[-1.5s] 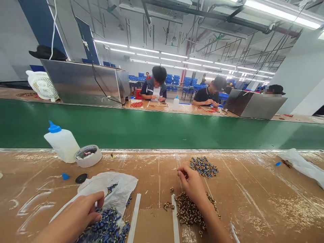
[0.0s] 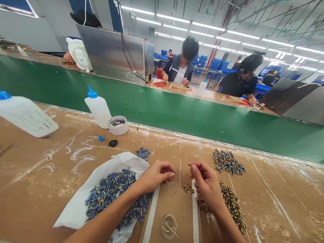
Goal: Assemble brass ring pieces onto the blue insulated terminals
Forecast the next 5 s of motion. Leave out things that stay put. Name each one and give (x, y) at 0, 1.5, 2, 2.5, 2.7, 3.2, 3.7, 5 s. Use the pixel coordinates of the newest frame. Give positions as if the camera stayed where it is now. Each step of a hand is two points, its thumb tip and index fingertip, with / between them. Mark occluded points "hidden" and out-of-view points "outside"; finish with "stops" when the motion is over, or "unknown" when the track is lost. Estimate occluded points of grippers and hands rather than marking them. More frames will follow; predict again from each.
left hand: (178, 176)/(176, 176) (175, 177)/(169, 174) (176, 174)/(169, 172) (176, 170)/(170, 171) (179, 176)/(173, 173) stops

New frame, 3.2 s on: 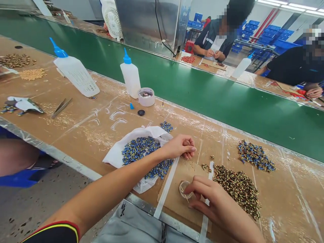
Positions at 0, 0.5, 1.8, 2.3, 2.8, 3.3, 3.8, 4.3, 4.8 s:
thin wooden toothpick: (186, 195) (186, 195) hidden hidden (187, 185) (211, 154) (203, 154) (202, 154) (201, 155)
left hand: (201, 150)/(193, 149) (200, 151)/(193, 149) (198, 149)/(192, 148) (198, 148)/(192, 148) (199, 152)/(193, 150) (200, 159)/(196, 156) (197, 160)/(196, 157) (196, 160)/(196, 158) (194, 160)/(195, 160)
right hand: (190, 201)/(187, 200) (191, 205)/(185, 189) (182, 184)/(181, 180) (179, 182)/(179, 177) (188, 182)/(188, 186) (221, 154)/(217, 154) (208, 156)/(207, 154) (207, 157)/(206, 155) (206, 158)/(205, 158)

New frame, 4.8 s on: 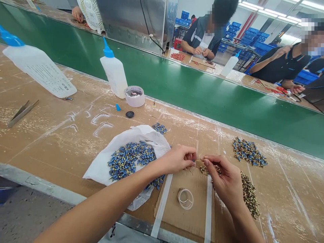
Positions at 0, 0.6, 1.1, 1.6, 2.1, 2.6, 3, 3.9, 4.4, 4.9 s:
blue insulated terminal: (195, 161) (196, 162) (195, 162) (197, 162) (193, 158) (198, 139) (192, 143) (190, 142) (191, 145) (192, 146)
thin wooden toothpick: (200, 160) (202, 160) (189, 199) stops
left hand: (193, 165)/(194, 165) (193, 165)/(196, 166) (193, 164)/(195, 164) (194, 164)/(197, 165) (193, 160)/(193, 160) (201, 141)/(197, 143) (196, 145)/(192, 146) (194, 143)/(191, 144) (192, 145)/(192, 146) (191, 147)/(193, 148)
right hand: (207, 162)/(205, 162) (206, 162)/(203, 162) (195, 200)/(192, 204) (214, 166)/(210, 167) (200, 166)/(197, 166) (204, 143)/(200, 144) (200, 145)/(196, 144) (205, 142)/(200, 141) (200, 144)/(195, 141) (199, 145)/(196, 141)

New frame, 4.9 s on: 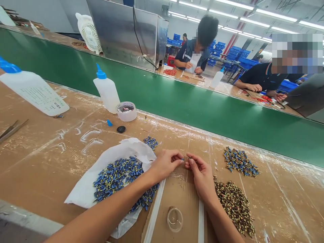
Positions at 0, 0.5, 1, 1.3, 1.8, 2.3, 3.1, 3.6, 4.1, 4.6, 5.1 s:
blue insulated terminal: (183, 160) (183, 161) (184, 162) (184, 163) (184, 168) (185, 165) (183, 159) (180, 164) (181, 160) (182, 166) (182, 165)
small brass ring piece: (187, 158) (186, 159) (187, 160) (186, 161) (185, 166) (187, 162) (186, 157) (182, 162) (184, 159) (184, 165) (184, 164)
left hand: (181, 161)/(184, 162) (185, 162)/(186, 165) (184, 162)/(183, 165) (184, 163)/(182, 166) (180, 167)/(181, 171) (183, 165)/(183, 168) (182, 158)/(180, 167) (177, 163)/(178, 171) (181, 160)/(179, 168) (179, 167)/(180, 173) (180, 166)/(179, 174)
right hand: (190, 159)/(187, 155) (187, 160)/(187, 160) (187, 161)/(187, 161) (187, 163)/(186, 164) (184, 167)/(186, 171) (187, 164)/(186, 166) (187, 158)/(185, 160) (183, 163)/(183, 169) (185, 161)/(184, 163) (183, 165)/(184, 170) (184, 165)/(183, 170)

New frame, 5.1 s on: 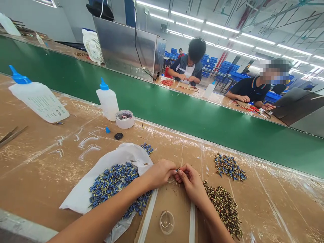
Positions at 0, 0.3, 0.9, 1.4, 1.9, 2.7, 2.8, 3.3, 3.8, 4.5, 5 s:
blue insulated terminal: (176, 171) (206, 156) hidden hidden hidden hidden hidden hidden hidden hidden hidden
small brass ring piece: (178, 169) (209, 156) hidden hidden hidden hidden hidden hidden hidden hidden hidden
thin wooden toothpick: (167, 223) (167, 223) (167, 223) (167, 223) (167, 223) hidden hidden hidden (169, 217) (189, 174) (186, 175)
blue insulated terminal: hidden hidden hidden (165, 161) (177, 173) (177, 173) (177, 173) (177, 173) (177, 175) (180, 179) (180, 179)
left hand: (174, 171)/(173, 180) (173, 162)/(175, 151) (117, 179)/(116, 178) (164, 161)/(162, 165) (179, 174)/(180, 175) (177, 175)/(178, 175) (177, 175)/(177, 175) (177, 175)/(177, 175) (177, 175)/(178, 175) (181, 180)/(182, 180) (181, 181)/(181, 181)
right hand: (178, 170)/(177, 176) (208, 158)/(206, 160) (230, 160)/(227, 156) (212, 167)/(206, 164) (173, 220)/(170, 214) (162, 222)/(163, 215) (162, 225)/(162, 217) (162, 220)/(165, 214) (165, 210)/(166, 211) (196, 172)/(195, 172) (191, 174)/(191, 173)

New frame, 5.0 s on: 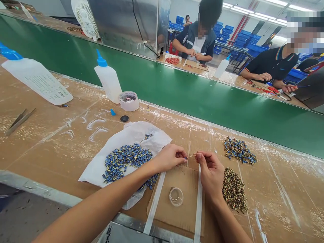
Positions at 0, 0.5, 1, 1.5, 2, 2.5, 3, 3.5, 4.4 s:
thin wooden toothpick: (192, 156) (191, 157) (193, 157) (177, 196) stops
blue insulated terminal: (186, 159) (186, 160) (187, 160) (186, 160) (187, 160) (184, 157) (183, 149) (187, 152) (188, 154)
small brass ring piece: hidden hidden hidden hidden (203, 165) (201, 156) (200, 142) (201, 145) (199, 143)
left hand: (187, 162)/(187, 162) (188, 161)/(188, 162) (187, 162)/(187, 163) (187, 162)/(188, 162) (187, 161)/(187, 162) (184, 158)/(184, 159) (183, 149)/(186, 150) (186, 153)/(188, 154) (189, 156)/(188, 159)
right hand: (198, 155)/(198, 154) (196, 156)/(195, 154) (200, 156)/(200, 155) (180, 200)/(175, 197) (205, 166)/(204, 166) (203, 157)/(203, 157) (203, 142)/(200, 141) (202, 147)/(199, 143) (203, 142)/(196, 141)

